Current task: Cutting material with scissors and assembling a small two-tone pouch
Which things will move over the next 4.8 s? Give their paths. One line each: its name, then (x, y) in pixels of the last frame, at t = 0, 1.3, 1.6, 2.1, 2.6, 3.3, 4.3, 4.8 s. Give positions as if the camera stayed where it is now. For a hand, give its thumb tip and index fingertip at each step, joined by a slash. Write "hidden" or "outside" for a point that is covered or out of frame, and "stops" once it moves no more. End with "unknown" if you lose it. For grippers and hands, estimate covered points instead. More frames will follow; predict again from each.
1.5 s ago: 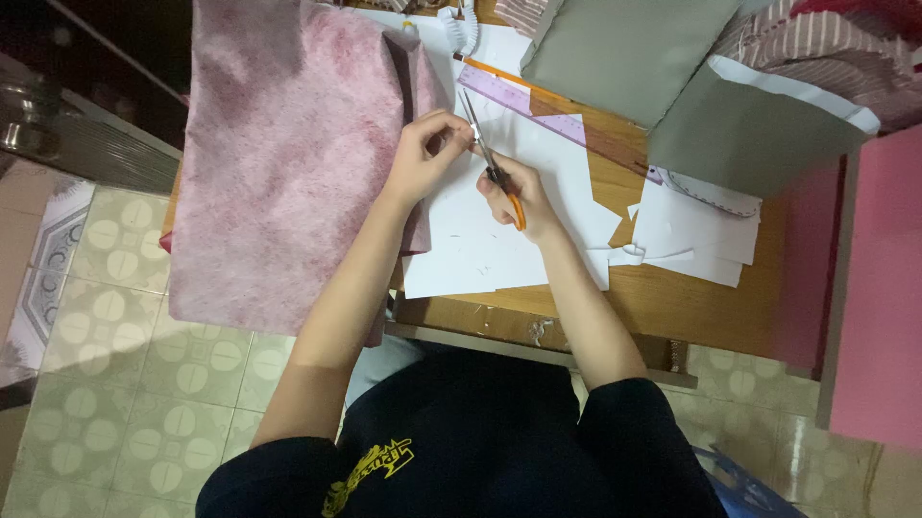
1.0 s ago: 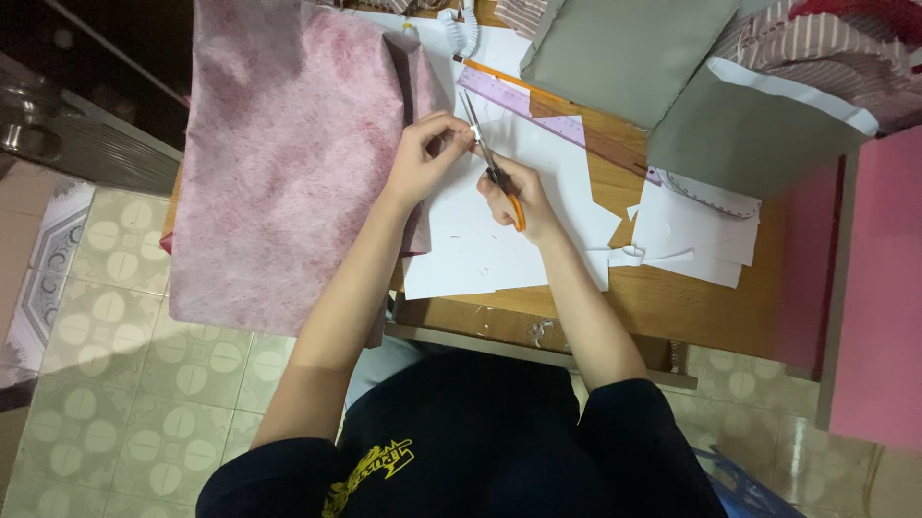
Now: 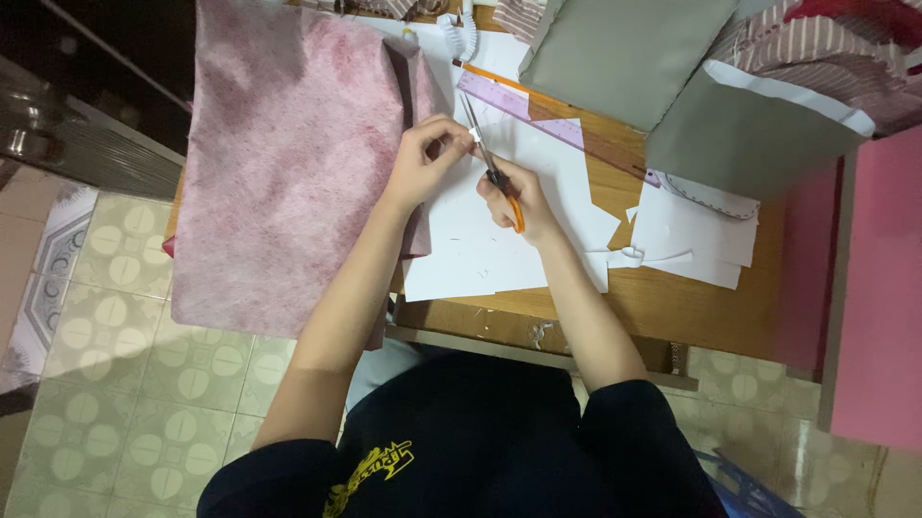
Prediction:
right hand: (476, 183)/(473, 153) (475, 182)/(472, 154) (476, 183)/(473, 154) (481, 181)/(473, 154) (479, 184)/(474, 155) (479, 181)/(474, 151) (490, 173)/(481, 144) (480, 186)/(487, 136)

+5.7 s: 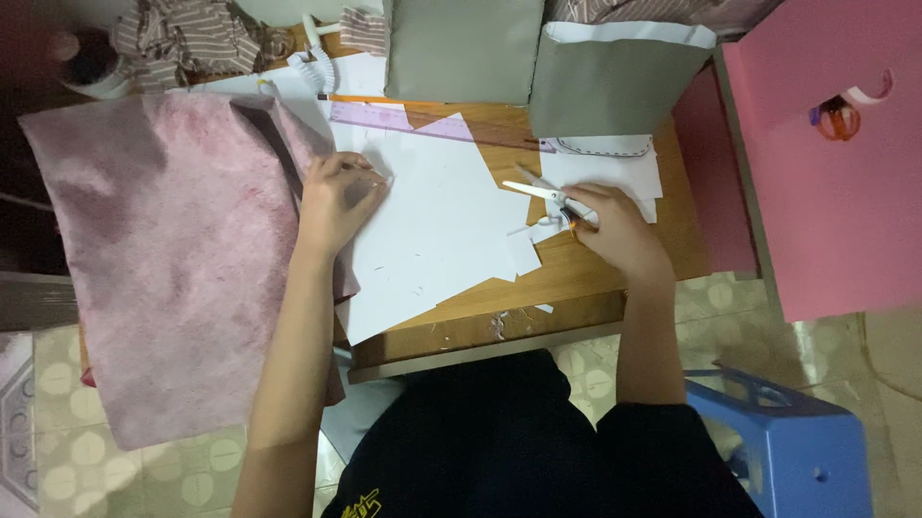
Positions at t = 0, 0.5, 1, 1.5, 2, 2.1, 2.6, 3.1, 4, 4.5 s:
small white scrap of material: (388, 180) (381, 170) (369, 168) hidden hidden hidden hidden hidden hidden hidden
grey pouch with white lining: (614, 82) (614, 78) (671, 90) (495, 251) (448, 276) (447, 281) (474, 288) (474, 295) (419, 244) (412, 259)
red rounded flap with white backing: (605, 144) (605, 144) (605, 144) (605, 144) (605, 144) (605, 144) (605, 144) (605, 144) (610, 97) (463, 254)
left hand: (384, 185)/(380, 181) (376, 172)/(375, 174) (367, 168)/(369, 174) (473, 317)/(461, 229) (374, 277)/(388, 237) (380, 288)/(400, 247) (402, 307)/(433, 273) (400, 300)/(434, 265) (378, 234)/(398, 225) (382, 224)/(402, 221)
right hand: (582, 225)/(559, 189) (642, 73)/(648, 25) (696, 109)/(695, 112) (516, 264)/(513, 259) (486, 319)/(474, 316) (484, 327)/(471, 312) (431, 323)/(426, 326) (424, 368)/(419, 340) (670, 112)/(672, 118) (523, 238)/(529, 224)

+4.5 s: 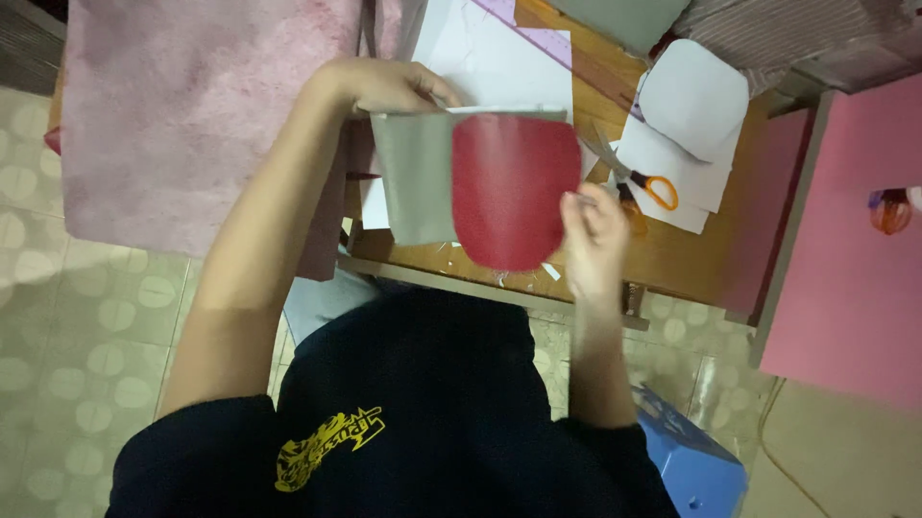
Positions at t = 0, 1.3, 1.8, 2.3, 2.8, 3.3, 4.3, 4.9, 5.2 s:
grey pouch with white lining: (454, 176) (494, 163) (497, 168) (496, 173) (504, 188) (481, 194) (481, 209) (497, 218) (502, 203)
red rounded flap with white backing: (516, 191) (500, 169) (499, 179) (487, 193) (498, 213) (532, 196) (519, 198) (501, 227) (507, 214)
left hand: (446, 123)/(465, 131) (456, 197)/(386, 106) (465, 211)/(402, 118) (466, 213)/(420, 132) (468, 226)/(436, 154) (469, 237)/(444, 167) (468, 231)/(445, 193) (464, 237)/(447, 197) (478, 246)/(504, 187)
right hand: (573, 203)/(583, 192) (531, 185)/(587, 159) (514, 191)/(618, 156) (498, 215)/(525, 173) (524, 221)/(539, 180) (568, 171)/(581, 159) (492, 249)/(526, 195) (514, 244)/(507, 206) (511, 230)/(516, 209)

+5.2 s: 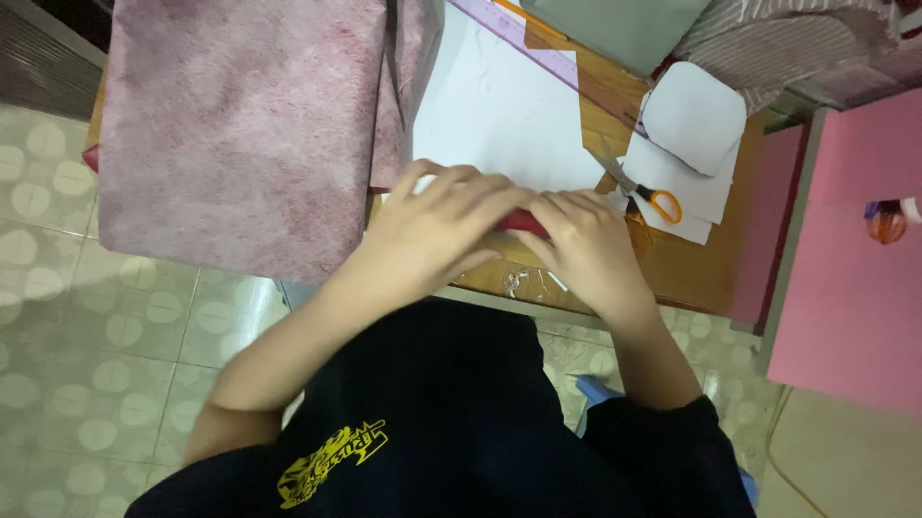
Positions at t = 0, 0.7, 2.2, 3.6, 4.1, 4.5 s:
grey pouch with white lining: (516, 210) (500, 167) (513, 184) (524, 158) (520, 177) (524, 175)
red rounded flap with white backing: (521, 220) (516, 137) (510, 166) (555, 167) (554, 167) (546, 172)
left hand: (494, 251)/(521, 193) (476, 138)/(514, 95) (489, 177)/(508, 160) (479, 165)/(492, 166) (499, 176)/(508, 177) (498, 180)/(509, 176)
right hand: (524, 236)/(529, 216) (571, 193)/(614, 139) (594, 176)/(611, 149) (564, 196)/(627, 155) (573, 182)/(618, 146) (600, 193)/(591, 156)

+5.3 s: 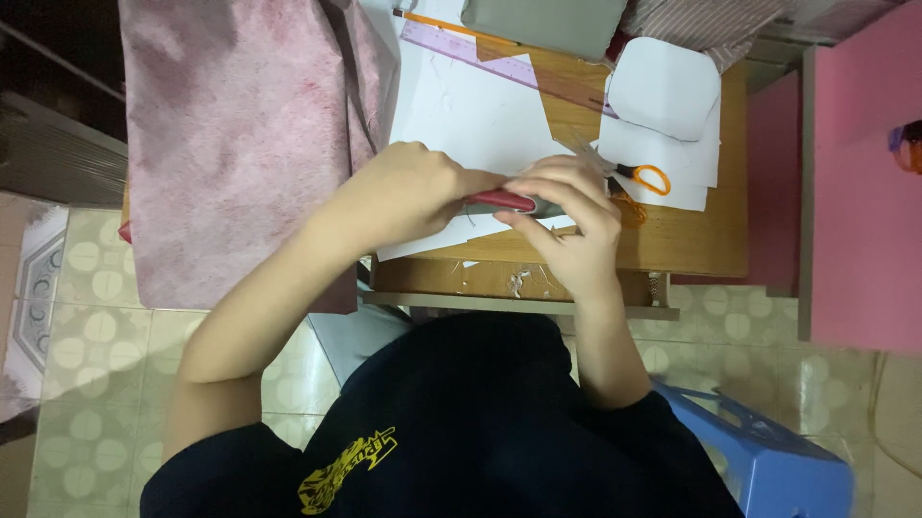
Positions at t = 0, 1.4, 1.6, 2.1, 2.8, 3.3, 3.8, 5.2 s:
grey pouch with white lining: (490, 203) (493, 189) (491, 188) (480, 193) (471, 159) (471, 158) (494, 199) (476, 179)
red rounded flap with white backing: (501, 200) (505, 171) (504, 174) (495, 177) (481, 128) (484, 150) (511, 208) (479, 167)
left hand: (453, 203)/(498, 189) (413, 168)/(432, 154) (426, 178)/(423, 138) (436, 176)/(435, 136) (410, 112)/(416, 80) (411, 159)/(405, 105) (426, 255)/(425, 200) (445, 152)/(444, 146)
right hand: (496, 212)/(511, 183) (557, 178)/(571, 172) (552, 185)/(571, 178) (542, 167)/(559, 160) (535, 106)/(560, 124) (532, 148)/(543, 139) (556, 228)/(575, 219) (546, 174)/(556, 152)

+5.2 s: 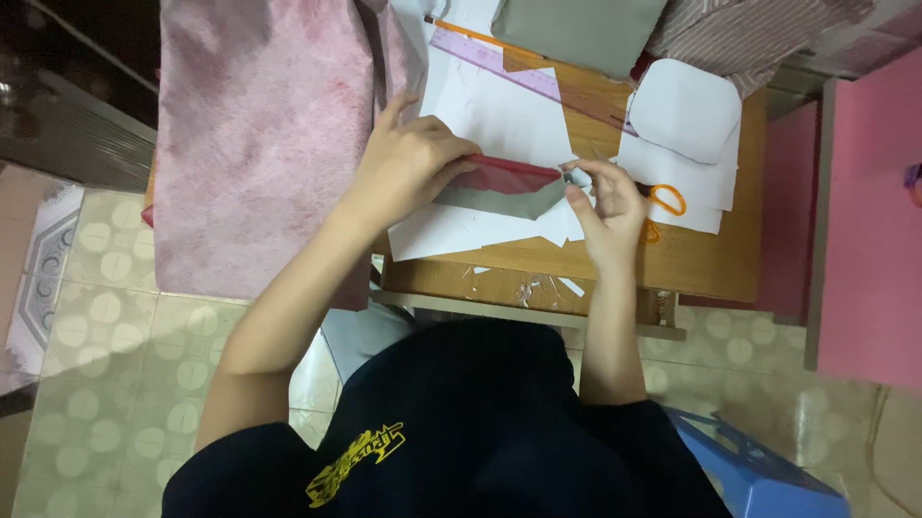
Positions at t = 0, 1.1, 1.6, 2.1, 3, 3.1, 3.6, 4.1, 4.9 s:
grey pouch with white lining: (500, 187) (516, 205) (632, 79) (564, 51) (440, 61) (437, 60) (442, 91) (445, 100) (458, 96)
red rounded flap with white backing: (504, 176) (534, 209) (648, 45) (582, 15) (440, 54) (434, 53) (454, 90) (449, 101) (480, 101)
left hand: (472, 159)/(471, 152) (408, 276)/(369, 205) (395, 226)/(405, 218) (455, 161)/(439, 127) (430, 56)/(417, 36) (422, 54)/(413, 40) (427, 73)/(435, 85) (440, 84)/(444, 85) (453, 86)/(433, 60)
right hand: (569, 187)/(581, 166) (537, 221)/(582, 213) (659, 86)/(683, 50) (572, 51)/(623, 35) (462, 117)/(476, 80) (469, 144)/(470, 80) (477, 97)/(473, 100) (463, 103)/(466, 112) (478, 107)/(473, 113)

